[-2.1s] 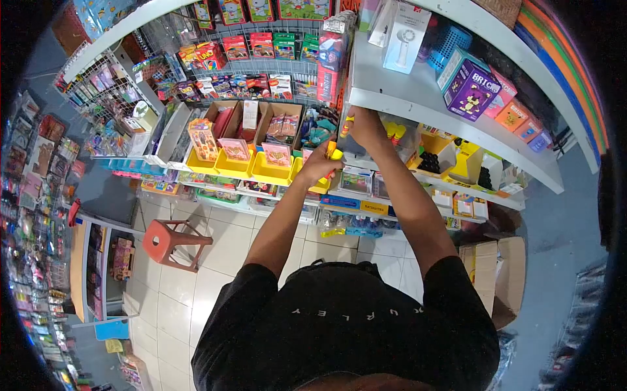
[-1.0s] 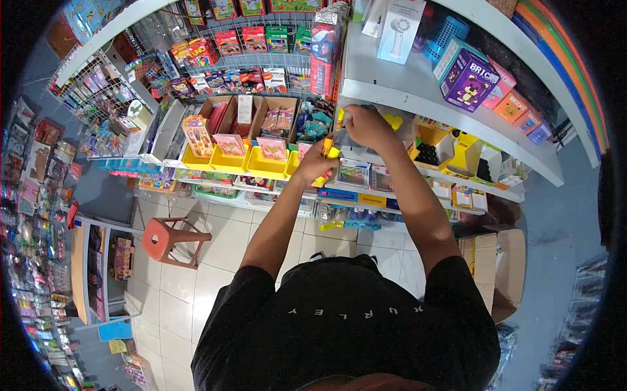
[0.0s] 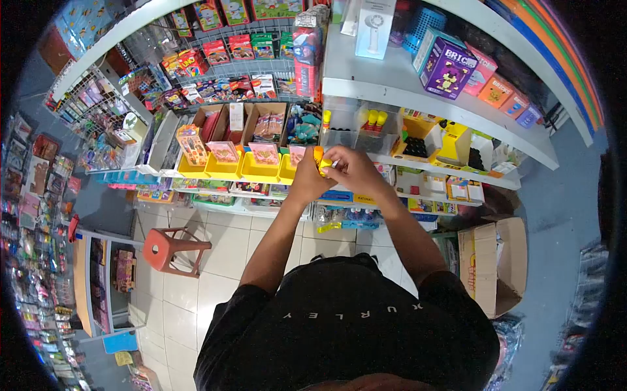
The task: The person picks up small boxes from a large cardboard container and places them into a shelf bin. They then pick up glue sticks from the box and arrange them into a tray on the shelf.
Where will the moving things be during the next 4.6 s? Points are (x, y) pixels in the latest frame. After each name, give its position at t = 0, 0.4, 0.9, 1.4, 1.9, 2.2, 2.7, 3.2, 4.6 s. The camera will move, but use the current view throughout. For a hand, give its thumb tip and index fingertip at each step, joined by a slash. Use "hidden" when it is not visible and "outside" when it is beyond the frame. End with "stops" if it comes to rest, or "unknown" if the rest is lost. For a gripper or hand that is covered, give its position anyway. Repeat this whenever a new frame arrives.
yellow-capped red glue stick: (325, 167) (375, 146) (395, 125) stops
orange-capped glue stick: (317, 155) (331, 164) (370, 157) (369, 157) (368, 157) (368, 157) (368, 157) (356, 147) (363, 162)
left hand: (340, 176)/(323, 155) (349, 168)/(338, 174) (380, 161)/(372, 154) (379, 160)/(370, 154) (377, 161)/(369, 155) (378, 160)/(370, 155) (376, 161)/(366, 159) (362, 167)/(367, 147) (357, 175)/(360, 161)
right hand: (325, 172)/(327, 159) (390, 140)/(391, 134) (400, 124)/(407, 118) (393, 125)/(395, 116) (393, 113)/(396, 105) (398, 118)/(396, 113) (398, 113)/(394, 107) (398, 121)/(400, 114) (374, 150)/(374, 148)

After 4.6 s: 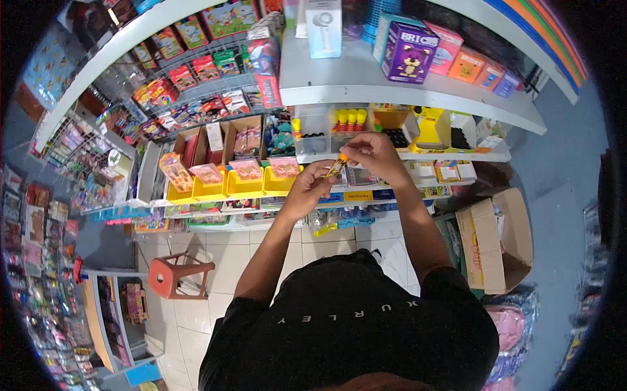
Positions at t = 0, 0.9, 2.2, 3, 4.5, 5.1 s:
orange-capped glue stick: (337, 165) (402, 146) (388, 127) (385, 130) hidden hidden
left hand: (333, 180)/(334, 165) (386, 176)/(384, 160) (398, 163)/(385, 134) (396, 165)/(384, 134) (458, 299)/(457, 295) (478, 232)/(477, 230)
right hand: (346, 151)/(347, 149) (415, 136)/(413, 135) (389, 121)/(388, 121) (388, 125)/(386, 124) (465, 291)/(465, 288) (480, 253)/(479, 251)

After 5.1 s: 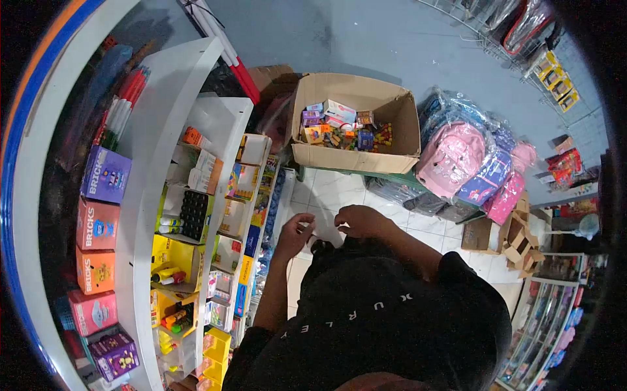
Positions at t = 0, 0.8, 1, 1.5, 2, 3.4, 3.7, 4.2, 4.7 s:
left hand: (314, 224)/(313, 219) (315, 199)/(310, 197) (329, 192)/(324, 190) (337, 207)/(334, 209) (348, 217)/(343, 220) (344, 213)/(338, 215) (343, 210)/(338, 213) (342, 206)/(337, 210) (350, 213)/(345, 217)
right hand: (342, 229)/(340, 224) (339, 173)/(337, 171) (358, 143)/(358, 141) (376, 161)/(376, 159) (350, 156)/(348, 150) (342, 157)/(338, 150) (343, 156)/(335, 149) (347, 158)/(343, 152) (339, 157)/(342, 150)

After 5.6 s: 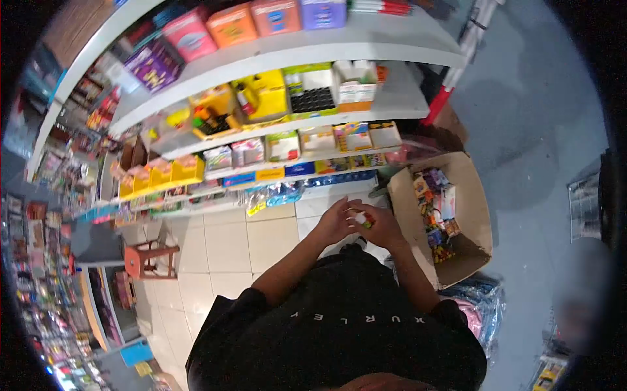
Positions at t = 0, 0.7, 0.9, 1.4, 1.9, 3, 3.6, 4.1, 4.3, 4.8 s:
white and green glue stick: (362, 220) (275, 232) (266, 233) (282, 205) (320, 178) (302, 81) stops
red glue stick: (369, 219) (282, 246) (275, 232) (307, 210) (346, 173) (311, 77) (308, 79) (305, 81) (307, 80) (297, 119)
left hand: (346, 198)/(359, 203) (251, 228)/(260, 229) (254, 230)/(262, 229) (264, 216)/(269, 208) (308, 186)/(309, 182) (280, 178)/(279, 173) (274, 176)/(274, 172) (273, 176)/(275, 174) (258, 159)/(268, 160) (257, 143)/(270, 142)
right hand: (356, 222)/(358, 206) (266, 231)/(265, 225) (258, 243)/(261, 229) (291, 198)/(291, 205) (329, 169)/(328, 168) (304, 75)/(311, 62) (301, 75)/(307, 62) (301, 75)/(304, 61) (301, 77)/(305, 64) (303, 99)/(286, 100)

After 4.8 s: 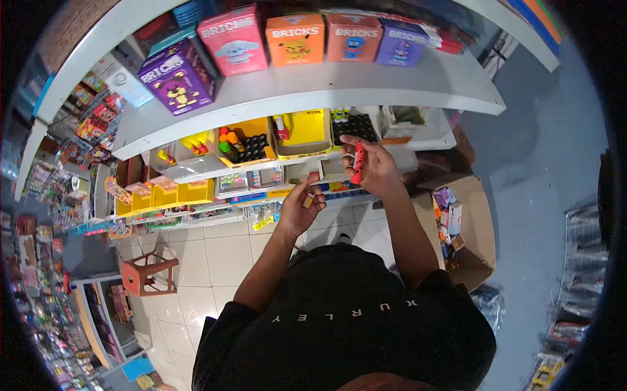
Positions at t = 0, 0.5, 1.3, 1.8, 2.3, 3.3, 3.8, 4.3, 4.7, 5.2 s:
red glue stick: (358, 163) (369, 180) (337, 203) (305, 209) (243, 144) (233, 128) stops
small orange and white eraser: (309, 200) (341, 202) hidden hidden hidden hidden hidden (215, 233) (219, 231) hidden
left hand: (302, 180)/(316, 179) (345, 181)/(349, 192) (322, 191)/(333, 200) (292, 207)/(297, 221) (249, 230)/(266, 231) (223, 239)/(237, 241) (225, 235)/(239, 237) (191, 219)/(213, 208) (192, 217)/(220, 200) (268, 226)/(289, 225)
right hand: (366, 142)/(344, 139) (377, 171)/(375, 173) (338, 198)/(340, 185) (309, 193)/(310, 194) (239, 140)/(244, 135) (230, 134)/(229, 131) (236, 135)/(227, 132) (239, 137)/(228, 133) (222, 238)/(220, 229) (280, 250)/(281, 247)

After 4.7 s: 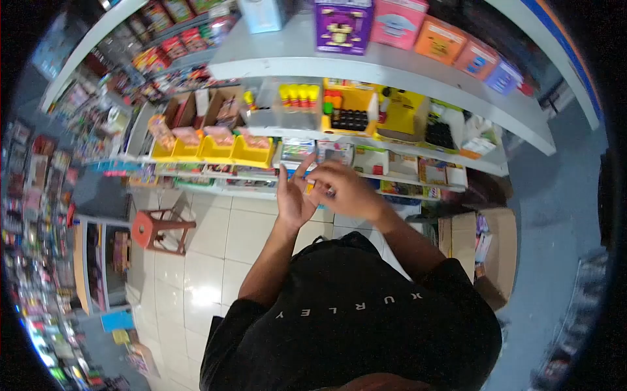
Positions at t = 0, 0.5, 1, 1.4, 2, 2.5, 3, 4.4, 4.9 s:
left hand: (279, 165)/(315, 156) (336, 202)/(354, 207) (389, 199)/(385, 197) (388, 216)/(382, 214) (374, 240)/(369, 237) (373, 249)/(365, 248) (370, 257)/(363, 255) (360, 258)/(355, 255) (358, 259)/(353, 257)
right hand: (316, 194)/(315, 184) (351, 227)/(351, 225) (416, 267)/(417, 264) (409, 205)/(410, 204) (399, 157)/(402, 150) (397, 159)/(400, 152) (403, 160)/(404, 155) (394, 155)/(397, 146) (392, 156)/(396, 151)

